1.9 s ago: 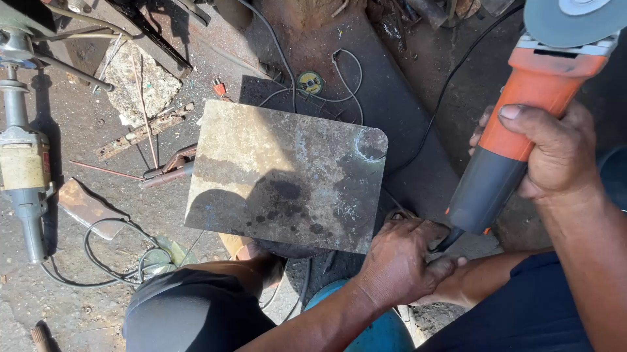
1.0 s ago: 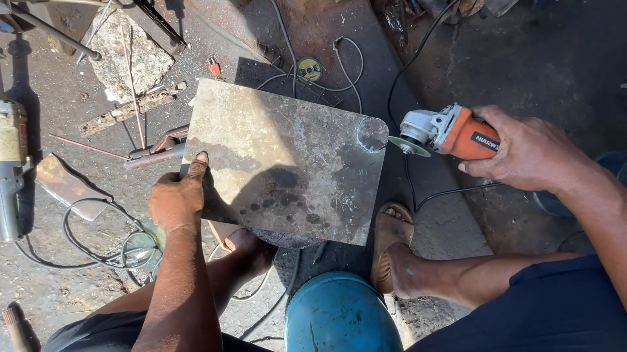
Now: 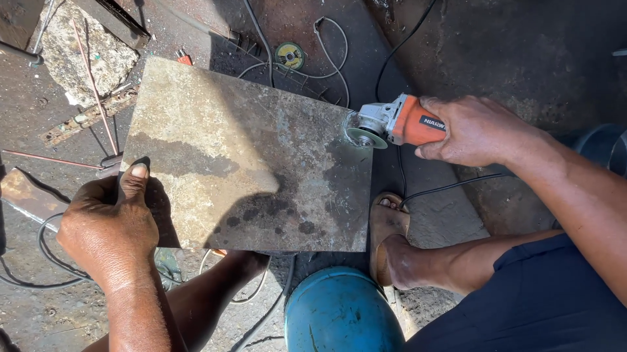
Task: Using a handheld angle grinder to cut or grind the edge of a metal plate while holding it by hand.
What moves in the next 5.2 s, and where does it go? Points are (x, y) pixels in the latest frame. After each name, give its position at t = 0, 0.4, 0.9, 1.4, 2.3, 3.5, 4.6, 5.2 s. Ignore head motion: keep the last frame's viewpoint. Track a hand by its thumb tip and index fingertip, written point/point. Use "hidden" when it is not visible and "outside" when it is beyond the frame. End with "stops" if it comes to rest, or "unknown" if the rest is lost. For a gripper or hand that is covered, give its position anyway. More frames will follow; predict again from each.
orange angle grinder: (425, 123) (420, 126) (418, 126) (421, 126) (459, 111) (425, 128) (420, 126) (427, 128)
rectangular metal plate: (250, 161) (249, 161) (249, 162) (249, 162) (244, 154) (233, 128) stops
left hand: (140, 166)/(125, 181) (138, 166)/(126, 185) (139, 167)/(127, 184) (143, 165)/(128, 183) (135, 148)/(124, 163) (136, 71)/(113, 88) (140, 77)/(126, 108) (140, 73)/(120, 87)
right hand: (420, 158)/(422, 96) (416, 160)/(415, 100) (416, 159)/(415, 100) (420, 160)/(415, 100) (458, 147)/(454, 83) (430, 157)/(411, 100) (424, 157)/(409, 100) (432, 158)/(416, 99)

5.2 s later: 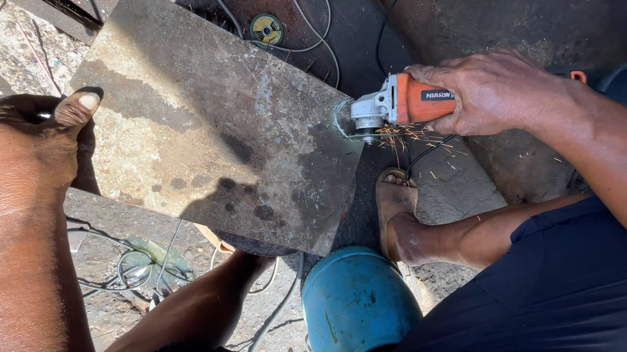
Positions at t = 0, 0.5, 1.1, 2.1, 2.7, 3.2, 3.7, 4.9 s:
orange angle grinder: (429, 100) (425, 101) (457, 88) (436, 97) (433, 98) (448, 97) (432, 96) (449, 87)
rectangular metal plate: (214, 130) (215, 130) (219, 129) (219, 124) (222, 125) (220, 127) (216, 137) (229, 142)
left hand: (93, 85)/(74, 105) (93, 81)/(74, 104) (96, 83)/(75, 105) (98, 83)/(88, 121) (97, 86)/(88, 117) (100, 91)/(93, 134) (96, 107)/(80, 152) (105, 146)/(84, 185)
right hand: (437, 134)/(414, 67) (437, 130)/(407, 69) (459, 123)/(442, 51) (446, 130)/(416, 65) (443, 134)/(415, 66) (455, 128)/(431, 63) (438, 125)/(412, 63) (448, 127)/(442, 52)

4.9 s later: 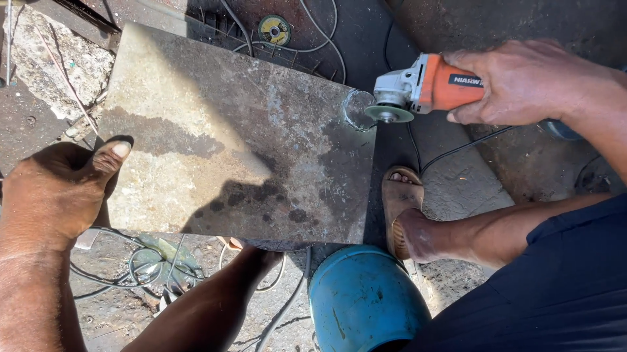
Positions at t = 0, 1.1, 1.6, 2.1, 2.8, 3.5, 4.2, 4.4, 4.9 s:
orange angle grinder: (458, 84) (433, 93) (435, 93) (457, 79) (431, 83) (424, 82) (431, 81) (459, 61) (428, 73)
rectangular metal plate: (241, 140) (241, 148) (242, 147) (264, 175) (265, 182) (267, 182) (277, 182) (286, 192) (307, 195)
left hand: (124, 143)/(104, 181) (139, 174)/(116, 191) (141, 170)/(114, 191) (172, 220)/(153, 245) (180, 233)/(164, 258) (190, 242)/(177, 260) (201, 242)/(190, 255) (234, 268)/(223, 292) (278, 286)/(272, 286)
right hand: (456, 123)/(450, 50) (439, 128)/(418, 59) (442, 127)/(422, 59) (459, 122)/(449, 46) (435, 118)/(420, 48) (424, 120)/(415, 49) (436, 112)/(420, 43) (449, 98)/(456, 22) (428, 112)/(423, 36)

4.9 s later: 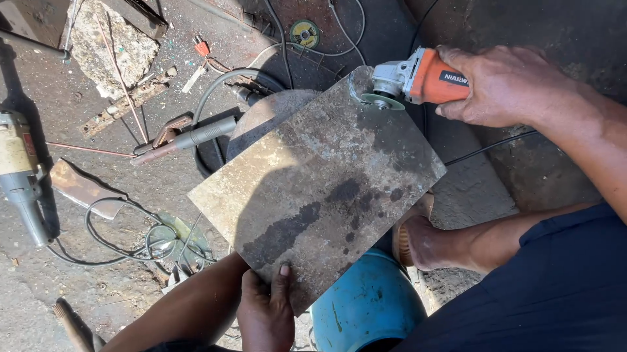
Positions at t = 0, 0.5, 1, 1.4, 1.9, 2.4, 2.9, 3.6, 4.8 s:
orange angle grinder: (445, 80) (434, 77) (430, 77) (430, 78) (442, 75) (437, 79) (428, 76) (422, 79) (411, 89)
rectangular metal plate: (318, 186) (320, 186) (325, 189) (332, 189) (345, 193) (358, 187) (353, 186) (360, 188) (386, 186)
left hand: (283, 267)/(277, 268) (285, 267)/(278, 266) (296, 272)/(292, 271) (302, 273)/(299, 269) (318, 277)/(314, 270) (354, 275)/(342, 270) (355, 276)/(347, 273) (351, 275)/(343, 268) (394, 257)/(425, 269)
right hand: (442, 116)/(442, 46) (435, 115)/(430, 44) (425, 114)/(427, 45) (429, 115)/(429, 46) (440, 114)/(439, 40) (435, 118)/(435, 43) (427, 115)/(425, 41) (422, 117)/(421, 46) (411, 131)/(407, 56)

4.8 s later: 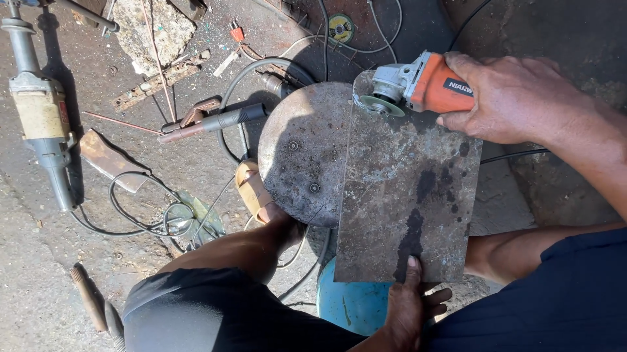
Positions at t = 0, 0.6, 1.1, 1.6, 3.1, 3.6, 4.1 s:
orange angle grinder: (449, 87) (446, 86) (442, 88) (458, 81) (607, 26) (565, 44) (547, 59)
rectangular metal plate: (409, 184) (404, 184) (408, 186) (401, 179) (329, 195) (329, 189) (327, 183)
left hand: (411, 254)/(439, 269) (409, 256)/(435, 268) (411, 256)/(438, 276) (394, 255)/(407, 264) (334, 290)/(326, 289) (282, 187)/(243, 197) (263, 144)/(248, 154)
right hand: (444, 129)/(449, 53) (438, 124)/(444, 53) (436, 127)/(441, 55) (449, 117)/(457, 46) (554, 76)/outside (530, 88)/outside (520, 103)/(544, 18)

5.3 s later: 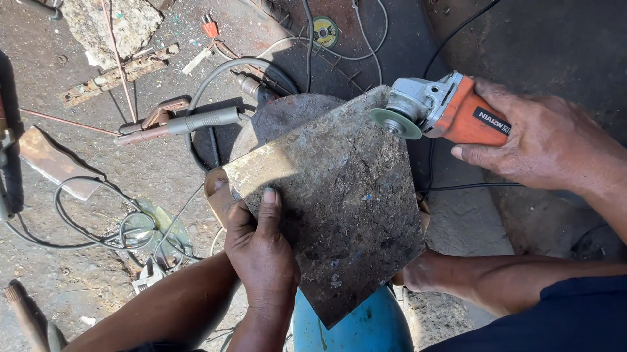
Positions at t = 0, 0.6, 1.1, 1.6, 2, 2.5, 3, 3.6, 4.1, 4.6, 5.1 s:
orange angle grinder: (480, 117) (476, 121) (473, 121) (468, 119) (476, 119) (472, 117) (459, 118) (457, 116) (449, 117) (476, 96) (509, 85)
rectangular metal plate: (331, 200) (332, 199) (332, 200) (334, 197) (339, 199) (356, 194) (356, 193) (355, 192) (362, 193) (369, 196) (373, 193)
left hand: (269, 196)/(259, 230) (273, 197)/(263, 235) (272, 196)/(267, 229) (271, 198)/(271, 191) (273, 202)/(275, 201) (294, 229)/(279, 208) (297, 234)/(285, 210) (298, 234)/(284, 209) (303, 237)/(295, 215) (294, 231)/(281, 212) (287, 237)/(280, 222)
right hand: (464, 162)/(479, 77) (462, 167)/(474, 82) (455, 164)/(472, 81) (456, 166)/(470, 79) (459, 156)/(477, 75) (452, 162)/(470, 72) (444, 163)/(458, 74) (443, 164)/(457, 72) (433, 161)/(448, 75) (453, 142)/(477, 43) (479, 130)/(517, 26)

